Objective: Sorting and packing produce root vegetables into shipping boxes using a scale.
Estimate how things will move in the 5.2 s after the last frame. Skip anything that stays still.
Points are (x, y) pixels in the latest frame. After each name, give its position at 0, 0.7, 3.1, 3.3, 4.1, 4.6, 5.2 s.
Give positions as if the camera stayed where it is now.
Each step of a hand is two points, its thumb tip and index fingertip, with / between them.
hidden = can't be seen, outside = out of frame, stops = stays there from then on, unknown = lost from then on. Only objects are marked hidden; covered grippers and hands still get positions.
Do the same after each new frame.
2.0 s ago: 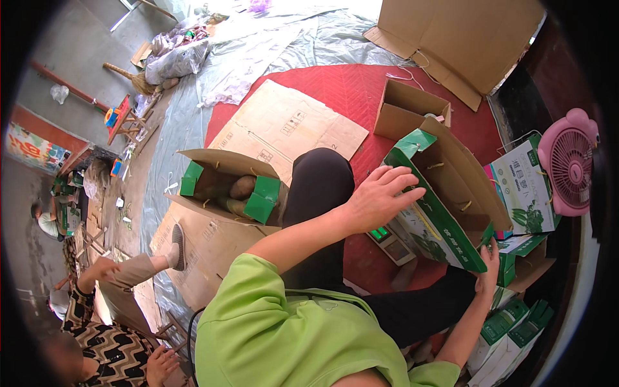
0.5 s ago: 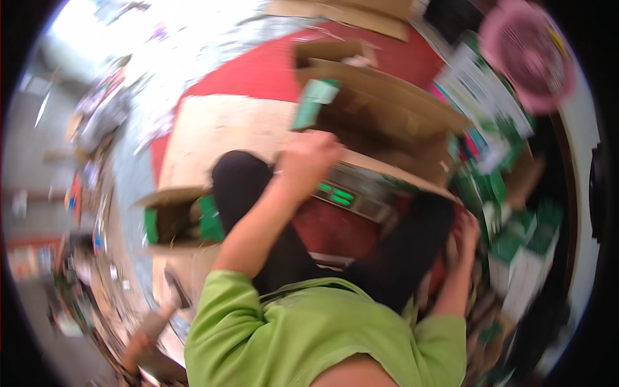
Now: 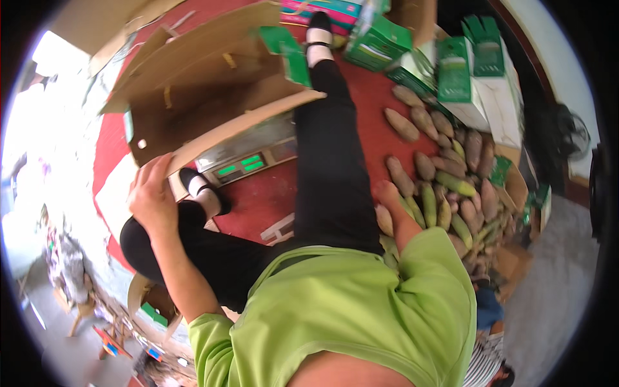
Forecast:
green radish: hidden hidden hidden hidden hidden (410, 196) (407, 70)
left hand: (161, 175)/(168, 154) (178, 166)/(179, 153) (179, 174)/(180, 168) (179, 171)/(181, 163) (173, 169)/(176, 158) (173, 169)/(176, 160) (172, 174)/(178, 163)
right hand: (375, 190)/(376, 188) (393, 179)/(400, 160) (387, 76)/(384, 69) (387, 140)/(389, 131) (383, 184)/(387, 172) (389, 186)/(394, 172) (411, 79)/(432, 50)

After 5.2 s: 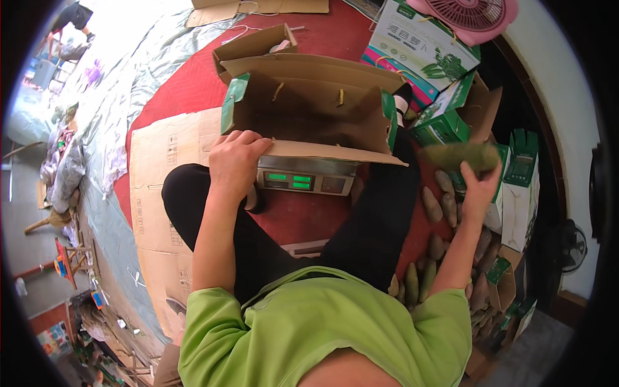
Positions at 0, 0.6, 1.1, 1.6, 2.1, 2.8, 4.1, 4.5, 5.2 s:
green radish: (458, 157) (342, 88) (277, 104) (288, 123) stops
green radish: hidden hidden hidden hidden (397, 275) (388, 251) (308, 77) (302, 132) (302, 132)
thick green radish: hidden hidden hidden hidden (443, 264) (443, 264) (443, 264) (443, 264) (409, 255)
left hand: (258, 149)/(268, 144) (261, 149)/(270, 143) (259, 152)/(269, 145) (245, 146)/(260, 136) (241, 138)/(253, 129) (239, 146)/(256, 133) (261, 151)/(272, 145) (256, 147)/(266, 141) (388, 358)/(374, 348)
right hand: (462, 164)/(483, 147) (336, 98)/(341, 54) (287, 110)/(273, 83) (436, 140)/(437, 127) (369, 253)/(371, 249) (390, 255)/(392, 243) (316, 110)/(317, 72) (388, 116)/(387, 97) (394, 264)/(397, 261)

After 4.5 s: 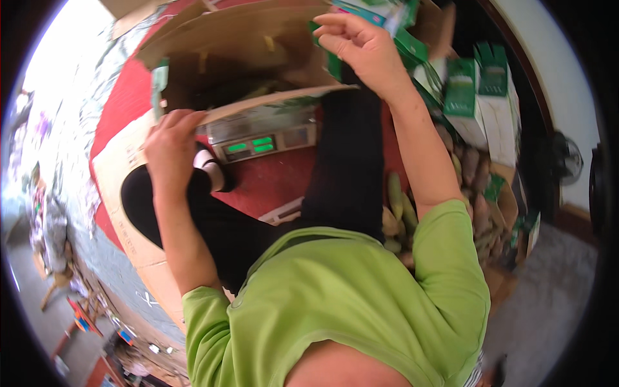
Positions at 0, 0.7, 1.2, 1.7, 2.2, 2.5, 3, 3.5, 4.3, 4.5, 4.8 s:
thick green radish: (395, 193) (392, 189) (392, 193) (386, 190) (386, 172) (413, 116) outside (231, 57) (260, 62) (262, 50) (274, 74)
left hand: (192, 124)/(200, 115) (377, 343)/(359, 329) (483, 342)/(460, 352) (458, 376)/(443, 372) outside (216, 197)/(205, 165) (206, 132)/(212, 125) (209, 135)/(214, 124) (211, 131)/(216, 123) (209, 130)/(213, 121) (205, 129)/(210, 116)
right hand: (322, 44)/(316, 25) (385, 202)/(387, 198) (387, 206)/(403, 193) (384, 204)/(397, 192) (382, 187)/(394, 174) (404, 129)/(417, 112) (332, 16)/outside (242, 73)/(235, 45) (252, 60)/(265, 33) (267, 37)/(283, 17) (313, 38)/(315, 21)

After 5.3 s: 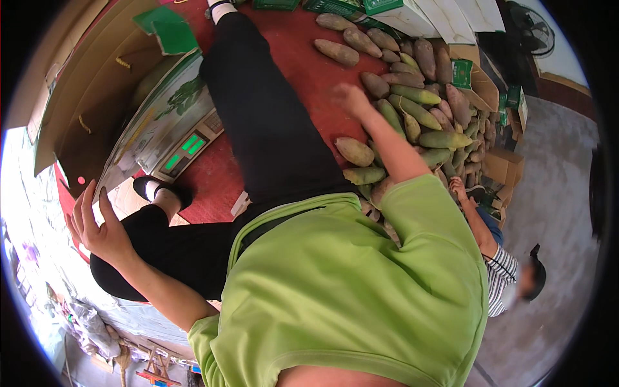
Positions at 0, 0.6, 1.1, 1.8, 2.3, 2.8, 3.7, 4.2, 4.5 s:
plump tan sweet potato: (354, 151) (346, 147) (341, 112) (60, 61) (145, 95) stops
pale green radish: (364, 175) (364, 175) (364, 175) (364, 175) (364, 175) (364, 175) (358, 144) (349, 90) outside
left hand: (100, 191)/(94, 182) (106, 197)/(99, 193) (120, 188)/(106, 189) (115, 184)/(105, 185) (110, 186)/(103, 183) (97, 192)/(90, 184) (107, 192)/(105, 198) (108, 186)/(105, 190) (108, 184)/(105, 188)
right hand: (332, 102)/(335, 91) (348, 160)/(350, 137) (335, 124)/(345, 98) unknown

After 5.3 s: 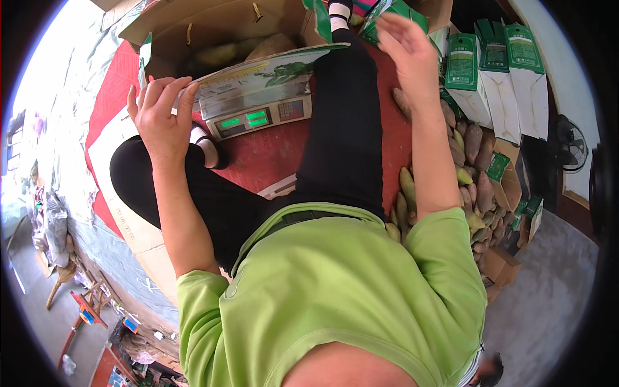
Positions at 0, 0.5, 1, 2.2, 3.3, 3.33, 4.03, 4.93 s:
long green radish with root tip: (464, 217) (464, 217) (464, 217) (469, 213) (224, 42) stops
left hand: (195, 84)/(188, 81) (116, 125)/(113, 127) (168, 165)/(161, 161) (176, 171)/(171, 163) (163, 140)/(155, 140) (163, 140)/(154, 140) (164, 146)/(153, 149) (172, 152)/(159, 149)
right hand: (381, 34)/(383, 15) (385, 141)/(386, 134) (378, 163)/(380, 157) (464, 182)/(458, 184) outside outside (372, 192)/(372, 190) (426, 219)/(433, 207)

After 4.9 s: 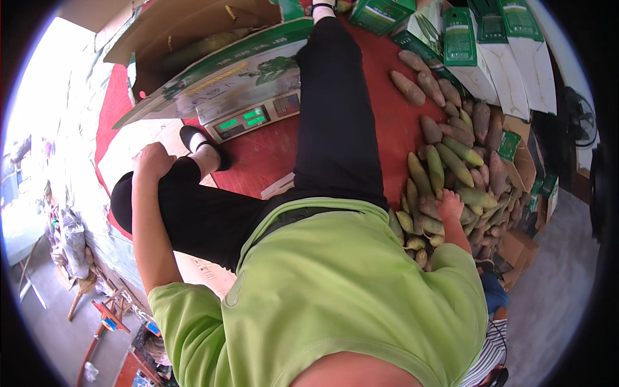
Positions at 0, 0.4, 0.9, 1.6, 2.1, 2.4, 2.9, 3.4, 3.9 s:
long tapered green radish: (455, 211) (440, 154) outside (147, 43) (408, 42) (459, 67) (412, 163) (401, 187) hidden
left hand: (172, 161)/(160, 159) (174, 144)/(168, 151) (172, 137)/(169, 138) (172, 129)/(171, 130) (172, 129)/(170, 128) (171, 132)/(169, 130) (173, 130)/(170, 127) (160, 109)/(145, 79) (176, 93)/(176, 95)
right hand: (437, 205)/(444, 192) (436, 149)/(441, 143) outside (174, 2)/outside unknown

